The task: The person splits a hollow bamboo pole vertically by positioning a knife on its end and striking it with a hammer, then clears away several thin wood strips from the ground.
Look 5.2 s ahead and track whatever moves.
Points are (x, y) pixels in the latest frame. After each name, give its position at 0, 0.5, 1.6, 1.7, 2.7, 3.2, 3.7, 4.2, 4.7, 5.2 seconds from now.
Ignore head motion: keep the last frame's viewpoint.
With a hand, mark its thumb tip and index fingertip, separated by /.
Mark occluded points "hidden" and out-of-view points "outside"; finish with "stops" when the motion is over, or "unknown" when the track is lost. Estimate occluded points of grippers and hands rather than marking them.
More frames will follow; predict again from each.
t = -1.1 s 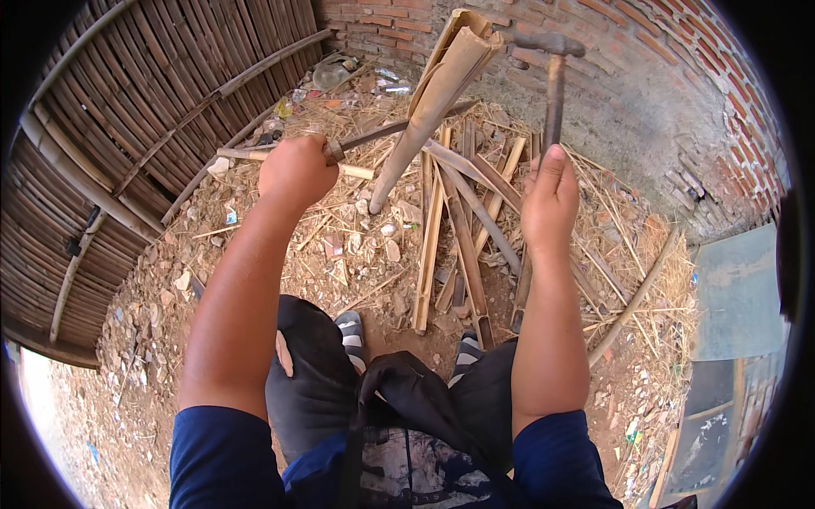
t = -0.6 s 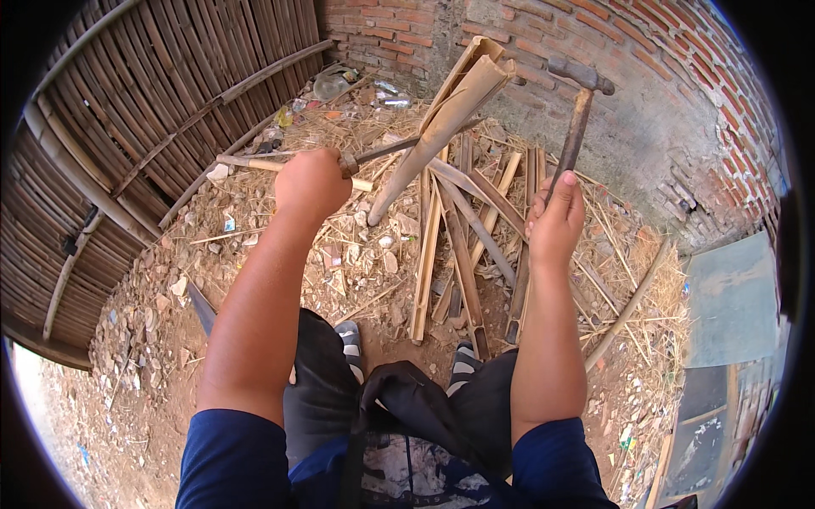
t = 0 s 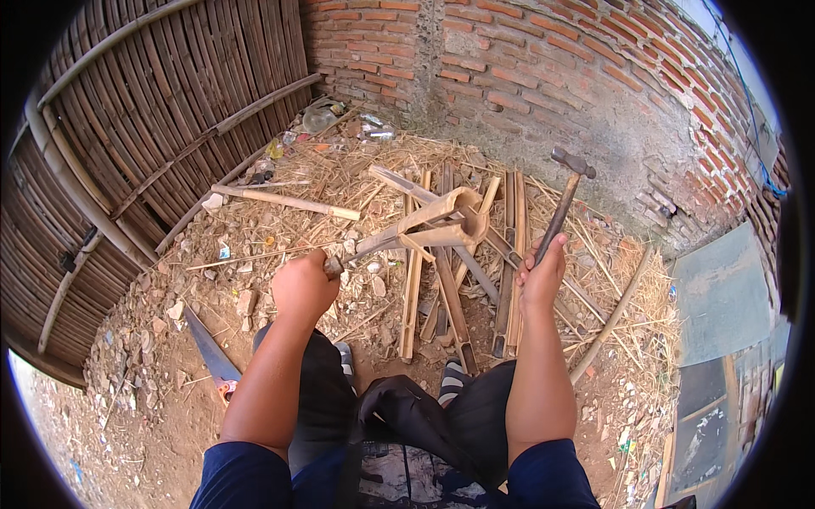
hollow bamboo pole: (430, 227) (385, 304) (373, 135) stops
long knife: (367, 252) (353, 294) (347, 164) (347, 163) (345, 165) (345, 166) stops
hammer with wooden handle: (563, 204) (535, 198) (478, 118) (446, 136) (439, 129) (452, 108) (476, 85) (479, 90) (481, 100) (456, 127)
left hand: (331, 275)/(319, 270) (311, 308)/(300, 301) (315, 206)/(292, 200) (316, 206)/(293, 201) (316, 204)/(291, 201) (313, 205)/(290, 203) (308, 208)/(286, 206) stops
right hand: (564, 234)/(536, 246) (541, 226)/(511, 241) (477, 172)/(483, 188) (463, 176)/(474, 192) (457, 156)/(478, 179) (469, 146)/(482, 171) (473, 137)/(483, 164) (467, 143)/(478, 171) (466, 155)/(473, 180) (457, 165)/(470, 183)

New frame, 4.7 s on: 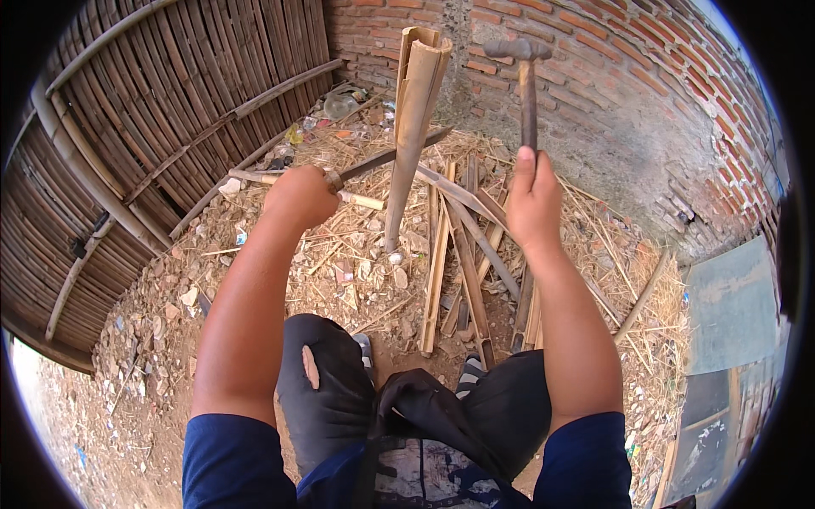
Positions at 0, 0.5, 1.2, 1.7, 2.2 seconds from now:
hammer with wooden handle: (527, 98) (499, 123) (470, 132) (478, 120) (469, 138)
right hand: (511, 153)/(514, 179) (501, 163)/(510, 181) (489, 164)/(500, 191) (498, 153)/(511, 173) (490, 162)/(506, 190)

